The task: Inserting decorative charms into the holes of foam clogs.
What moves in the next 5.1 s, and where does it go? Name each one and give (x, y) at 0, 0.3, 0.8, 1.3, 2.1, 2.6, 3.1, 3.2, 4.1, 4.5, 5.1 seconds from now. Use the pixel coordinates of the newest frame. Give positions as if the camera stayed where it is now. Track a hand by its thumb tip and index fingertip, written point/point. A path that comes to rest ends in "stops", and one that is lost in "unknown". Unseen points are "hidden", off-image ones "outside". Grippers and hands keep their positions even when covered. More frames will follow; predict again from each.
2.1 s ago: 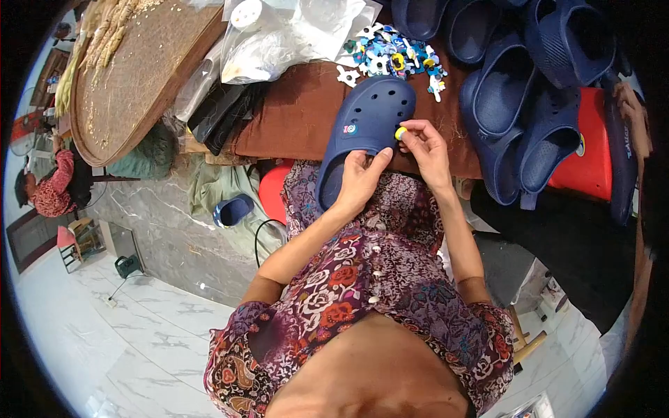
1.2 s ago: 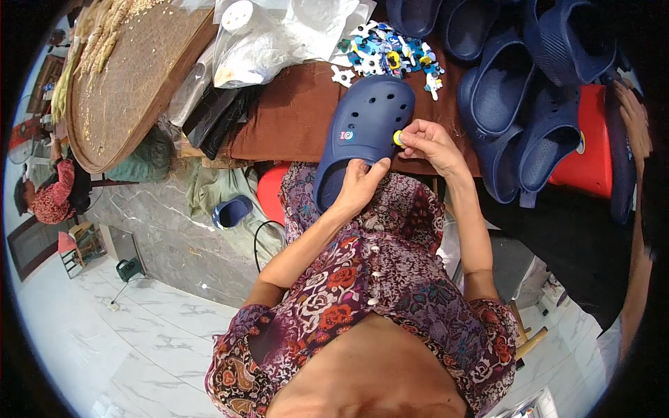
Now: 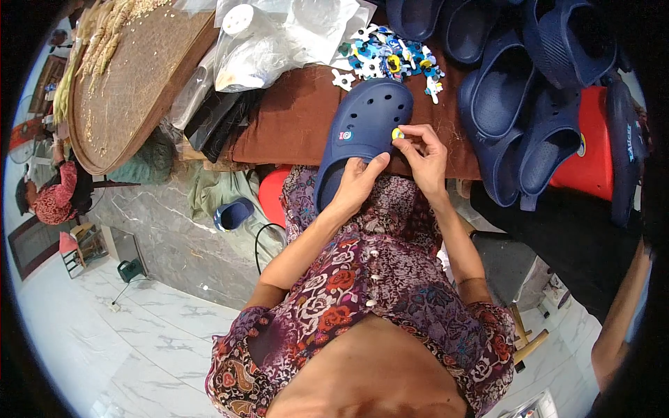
navy foam clog: (362, 138) (360, 139) (355, 147) (354, 148) (351, 154) (350, 152) (351, 152) (349, 152) (353, 149) (355, 152) (357, 155)
round yellow charm: (397, 134) (396, 131) (391, 143) (391, 147) (392, 155) (393, 153) (397, 158) (399, 159) (397, 166) (398, 170) (402, 175)
white and blue bunny charm: (434, 89) (434, 89) (434, 89) (417, 100) (394, 117) (391, 117) (390, 117) (385, 118) (388, 125) (391, 128) (395, 136)
left hand: (385, 155)/(387, 143) (382, 155)/(385, 147) (364, 155)/(375, 151) (362, 154)/(375, 168) (361, 159)/(369, 177) (371, 155)/(376, 160) (374, 162)/(375, 171) (375, 166)/(371, 176) (376, 172)/(373, 171) (368, 150)/(382, 132) (380, 172)/(384, 149)
right hand: (394, 142)/(399, 130) (397, 139)/(397, 126) (436, 111)/(430, 96) (426, 107)/(427, 97) (403, 114)/(403, 110) (398, 113)/(397, 105) (394, 122)/(392, 105) (390, 124)/(389, 103) (392, 130)/(390, 97) (397, 136)/(390, 104) (399, 142)/(393, 105)

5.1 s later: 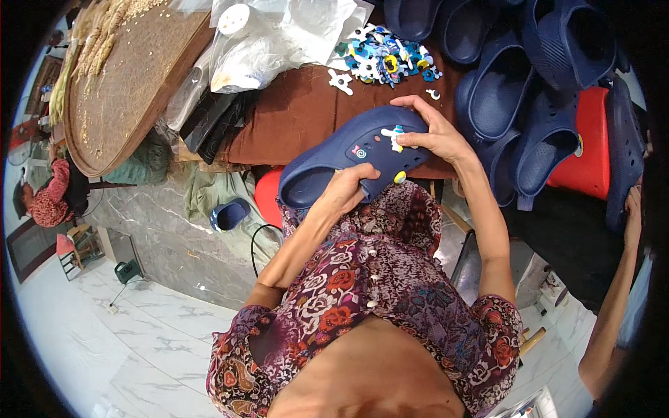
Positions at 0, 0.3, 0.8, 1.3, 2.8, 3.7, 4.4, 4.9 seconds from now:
navy foam clog: (355, 156) (354, 157) (352, 153) (351, 141) outside (237, 11) stops
round yellow charm: (400, 177) (398, 174) (398, 170) (396, 158) outside outside hidden hidden
white and blue bunny charm: (394, 137) (389, 134) (390, 130) (385, 116) outside outside outside hidden
navy foam clog: outside outside outside outside outside outside (359, 140) (357, 151)
left hand: (378, 173)/(383, 150) (371, 165)/(379, 144) (370, 155)/(376, 138) (354, 152)/(360, 145) outside outside (309, 160)/(315, 118) (315, 165)/(323, 133)
right hand: (398, 143)/(392, 106) (396, 137)/(392, 106) (394, 135)/(395, 101) (402, 113)/(402, 85) (407, 124)/(404, 116) (413, 124)/(414, 115) (431, 103)/(439, 88) (432, 99)/(433, 91)

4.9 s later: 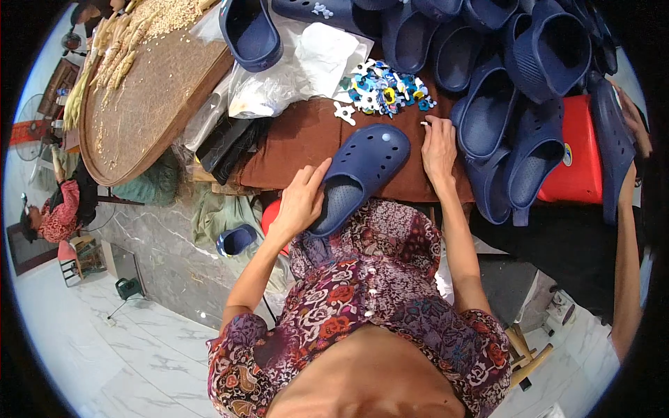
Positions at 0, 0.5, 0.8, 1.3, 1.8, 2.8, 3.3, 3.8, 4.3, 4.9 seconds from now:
small white and pink charm: (425, 123) (422, 148) (393, 163) (389, 163) (387, 165) (389, 169) (386, 172) (389, 169) (387, 167) (392, 176)
left hand: (320, 189)/(328, 159) (345, 192)/(339, 180) (378, 181)/(373, 174) (376, 177)/(377, 180) (373, 181)/(374, 164) (382, 182)/(370, 165) (383, 185)/(368, 164) (381, 178)/(374, 160) (357, 158)/(367, 151) (364, 169)/(371, 154)
right hand: (428, 127)/(429, 119) (430, 149)/(423, 144) (400, 162)/(393, 157) (395, 164)/(392, 158) (393, 164)/(393, 160) (391, 173)/(421, 143) (386, 176)/(417, 135) (390, 174)/(419, 136) (397, 170)/(394, 159) (376, 101)/(378, 90)

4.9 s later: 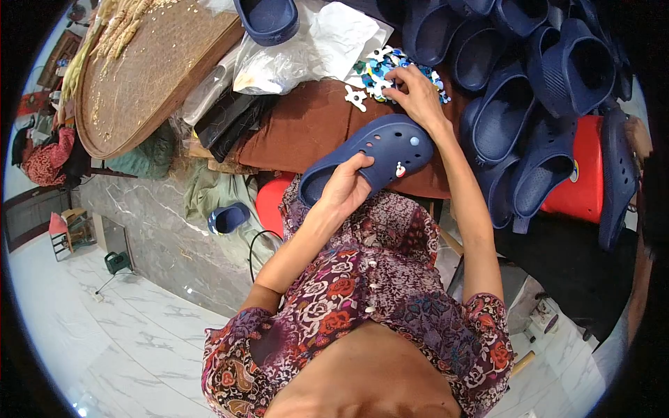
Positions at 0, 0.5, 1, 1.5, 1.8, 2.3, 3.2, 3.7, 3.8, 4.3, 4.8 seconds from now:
navy foam clog: (367, 158) (365, 161) (362, 168) (363, 167) (366, 167) (367, 167) (359, 160) (358, 157) (357, 158) (359, 157) (357, 128)
small white and pink charm: (400, 169) (399, 171) (400, 181) (401, 186) (402, 187) (404, 188) (395, 166) (395, 162) (394, 162) (396, 160) (369, 112)
white and blue bunny charm: (391, 86) (391, 112) (382, 144) (387, 150) (391, 152) (392, 150) (376, 133) (373, 131) (372, 129) (374, 128) hidden
navy foam clog: hidden hidden hidden hidden hidden hidden outside outside outside outside (454, 38)
left hand: (371, 158)/(378, 143) (365, 146)/(378, 140) (374, 148)/(382, 146) (383, 152)/(387, 147) (388, 156)/(388, 148) (392, 160)/(390, 148) (375, 166)/(377, 155) (375, 169)/(378, 155) (374, 172)/(371, 163) (374, 181)/(369, 171) (345, 141)/(353, 126)
right hand: (388, 89)/(391, 78) (403, 113)/(399, 105) (399, 153)/(395, 144) (398, 151)/(394, 141) (399, 152)/(398, 125) (397, 152)/(394, 126) (400, 137)/(396, 123) (417, 70)/(419, 58) (414, 37)/(422, 29) outside (462, 144)/(455, 121)

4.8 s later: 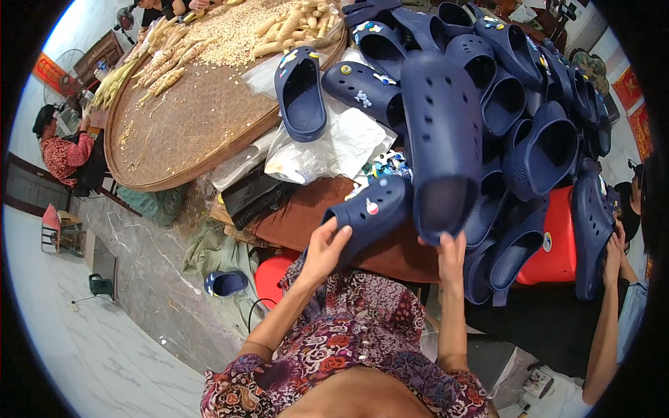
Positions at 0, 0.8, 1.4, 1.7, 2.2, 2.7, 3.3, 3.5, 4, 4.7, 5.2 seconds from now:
navy foam clog: (361, 219) (371, 75) (374, 67) (364, 112) stops
small white and pink charm: (371, 207) (382, 49) (396, 46) hidden hidden hidden hidden hidden hidden hidden hidden
navy foam clog: (442, 146) (430, 207) (428, 212) (418, 224) (384, 242) (375, 255) stops
white and yellow bunny charm: (362, 193) (362, 193) (362, 193) (362, 193) (362, 193) (362, 193) (362, 193) (363, 194) (360, 196) (376, 222) (374, 228)
left hand: (350, 229)/(357, 217) (376, 63)/(369, 66) (388, 66)/(380, 61) (384, 97)/(378, 74) (374, 253)/(379, 220) (347, 261)/(366, 235) (349, 210)/(350, 195) (357, 204)/(359, 187) (348, 195)/(349, 188) (366, 215)/(365, 213) (367, 227)/(368, 225)
right hand: (444, 233)/(440, 214) (418, 287)/(417, 266) (415, 284)/(414, 267) (404, 292)/(405, 277) (374, 304)/(376, 289) (383, 290)/(402, 259) (411, 253)/(413, 238) (417, 227)/(417, 215) (414, 211)/(416, 207) (401, 220)/(399, 215) (380, 226)/(385, 213)

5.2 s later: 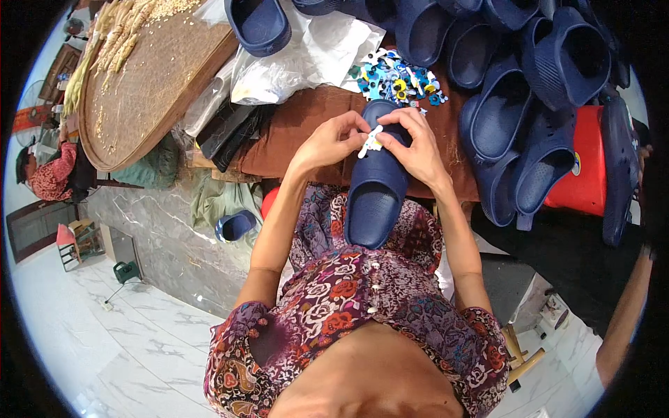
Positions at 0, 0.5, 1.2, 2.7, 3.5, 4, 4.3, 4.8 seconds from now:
blue and white flat charm: hidden hidden hidden hidden (408, 99) (409, 121) (396, 155) (400, 157)
left hand: (365, 140)/(365, 138) (367, 135)/(367, 130) (370, 140)/(366, 136) (348, 147)/(345, 143) (399, 184)/(390, 183) (399, 176)/(390, 165) (396, 182)/(391, 168) (397, 181)/(391, 167)
right hand: (380, 138)/(384, 122) (379, 137)/(384, 123) (391, 134)/(403, 115) (395, 134)/(403, 117) (406, 101)/(411, 98) (422, 131)/(422, 126) (407, 162)/(404, 152) (405, 162)/(403, 152)

